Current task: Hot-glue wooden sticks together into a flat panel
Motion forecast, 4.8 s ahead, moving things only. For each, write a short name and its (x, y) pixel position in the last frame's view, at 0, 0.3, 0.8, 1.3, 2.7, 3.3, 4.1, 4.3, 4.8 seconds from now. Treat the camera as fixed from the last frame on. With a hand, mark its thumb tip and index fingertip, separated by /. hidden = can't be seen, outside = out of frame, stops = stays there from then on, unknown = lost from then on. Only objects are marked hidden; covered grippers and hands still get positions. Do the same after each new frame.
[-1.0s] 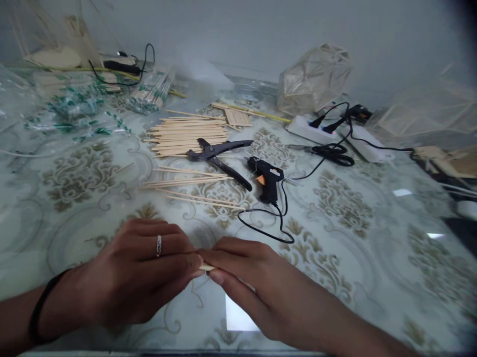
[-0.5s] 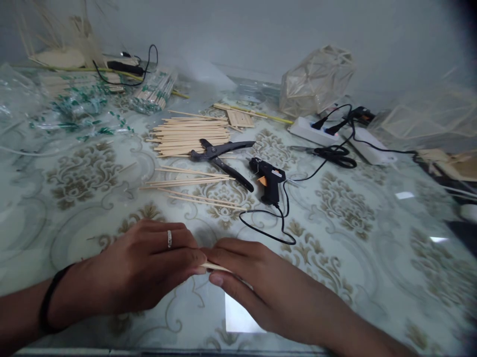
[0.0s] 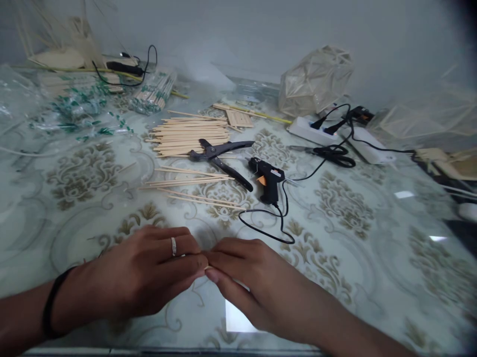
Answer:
flat panel of glued wooden sticks: (206, 268) (207, 267) (203, 263) (207, 227) (192, 253) (221, 210) (197, 246) (196, 252) (204, 252)
left hand: (199, 264)/(198, 276) (199, 265)/(196, 278) (197, 259)/(196, 272) (190, 225)/(181, 236) (194, 247)/(154, 262) (181, 218)/(160, 245) (176, 197)/(155, 230) (181, 204)/(153, 235) (173, 207)/(157, 240)
right hand: (204, 270)/(194, 274) (204, 267)/(204, 283) (207, 266)/(193, 280) (232, 225)/(219, 216) (249, 210)/(251, 247) (285, 180)/(277, 208) (212, 266)/(236, 278) (205, 267)/(225, 280) (211, 256)/(230, 273)

